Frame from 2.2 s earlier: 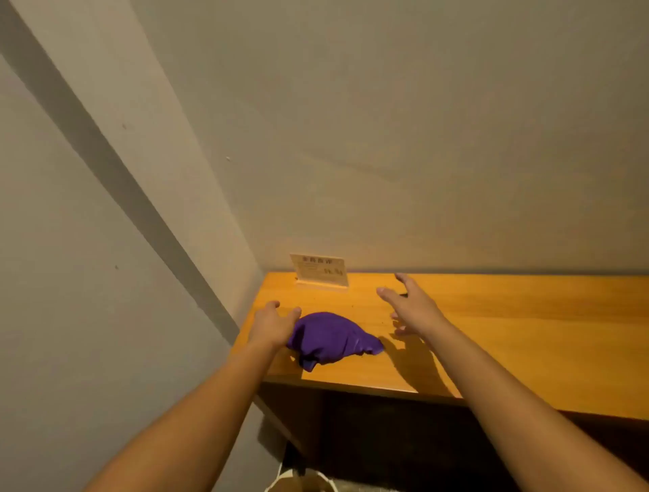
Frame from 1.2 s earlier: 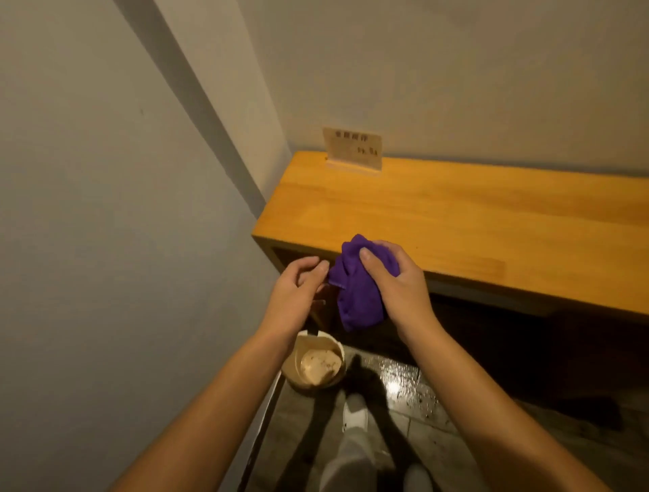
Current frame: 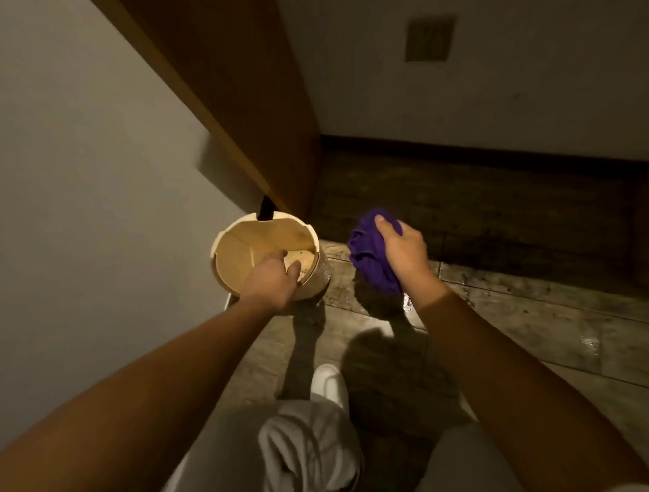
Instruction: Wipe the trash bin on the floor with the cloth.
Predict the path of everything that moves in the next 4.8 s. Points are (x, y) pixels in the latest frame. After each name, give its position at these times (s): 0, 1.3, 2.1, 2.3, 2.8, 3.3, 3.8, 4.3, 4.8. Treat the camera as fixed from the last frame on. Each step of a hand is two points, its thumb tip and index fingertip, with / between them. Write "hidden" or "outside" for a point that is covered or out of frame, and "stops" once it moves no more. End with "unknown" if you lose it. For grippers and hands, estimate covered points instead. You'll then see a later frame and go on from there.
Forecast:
purple cloth: (372, 252) (314, 234) (368, 256) (326, 243) (365, 255) (349, 238) (388, 242) (356, 237) (357, 239)
beige plastic trash bin: (270, 256) (312, 269) (322, 272) (322, 276) (324, 268) (343, 269) (333, 275) (334, 272) (328, 279)
left hand: (296, 260)/(284, 253) (263, 248)/(284, 262) (277, 253)/(292, 265) (291, 249)/(305, 269) (279, 245)/(291, 258) (305, 238)/(320, 239) (291, 241)/(305, 247) (322, 242)/(327, 242) (302, 249)/(317, 253)
right hand: (374, 217)/(372, 233) (317, 246)/(320, 236) (367, 244)/(366, 258) (322, 225)/(317, 227) (362, 241)/(363, 246) (314, 248)/(314, 228) (393, 232)/(395, 223) (346, 253)/(348, 237) (364, 232)/(363, 219)

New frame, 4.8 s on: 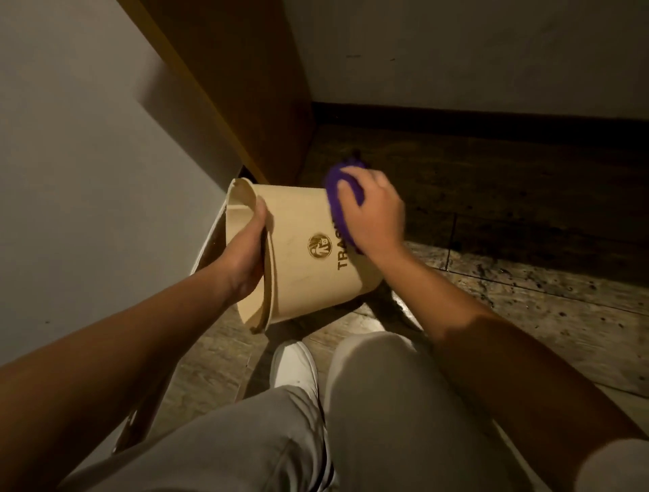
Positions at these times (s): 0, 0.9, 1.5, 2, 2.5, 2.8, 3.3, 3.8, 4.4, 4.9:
purple cloth: (340, 195) (309, 212) (390, 270) (309, 210) (386, 262) (374, 230) (342, 201) (344, 201) (389, 237) (319, 217)
beige plastic trash bin: (302, 252) (301, 259) (304, 248) (308, 256) (300, 255) (304, 242) (301, 250) (311, 247) (312, 246) (321, 254)
left hand: (263, 201)/(287, 214) (257, 205)/(287, 217) (252, 204)/(273, 212) (268, 198)/(302, 210) (240, 207)/(251, 228) (267, 201)/(272, 217) (241, 202)/(261, 226) (266, 189)/(291, 205) (245, 200)/(269, 214) (259, 192)/(303, 209)
right hand: (348, 183)/(350, 170) (305, 212)/(311, 200) (397, 242)/(403, 239) (291, 216)/(292, 196) (390, 239)/(398, 233) (381, 210)/(386, 201) (339, 205)/(350, 196) (348, 190)/(353, 176) (399, 214)/(407, 211) (290, 233)/(298, 208)

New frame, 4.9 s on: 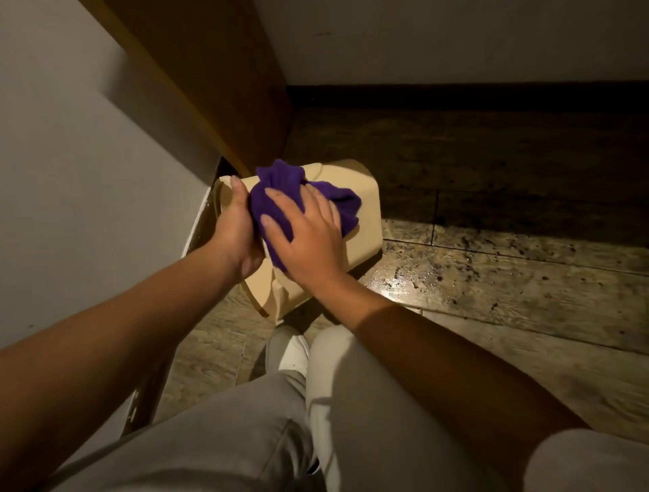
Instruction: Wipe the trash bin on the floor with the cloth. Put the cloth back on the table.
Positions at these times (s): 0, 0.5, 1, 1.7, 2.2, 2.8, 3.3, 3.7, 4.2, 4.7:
purple cloth: (296, 198) (372, 238) (307, 201) (332, 219) (360, 227) (333, 245) (312, 263) (250, 70) hidden hidden
beige plastic trash bin: (302, 235) (296, 239) (291, 235) (281, 242) (275, 247) (250, 233) (227, 213) (235, 216) stops
left hand: (234, 178)/(281, 192) (222, 182)/(251, 198) (266, 197)/(289, 203) (253, 217)/(268, 232) (203, 202)/(230, 219) (245, 191)/(244, 204) (289, 214)/(281, 190) outside/(252, 21) unknown
right hand: (269, 217)/(275, 191) (377, 213)/(384, 208) (283, 216)/(287, 196) (328, 197)/(332, 190) (362, 220)/(372, 213) (315, 212)/(322, 197) (296, 230)/(301, 208) (148, 2)/outside unknown

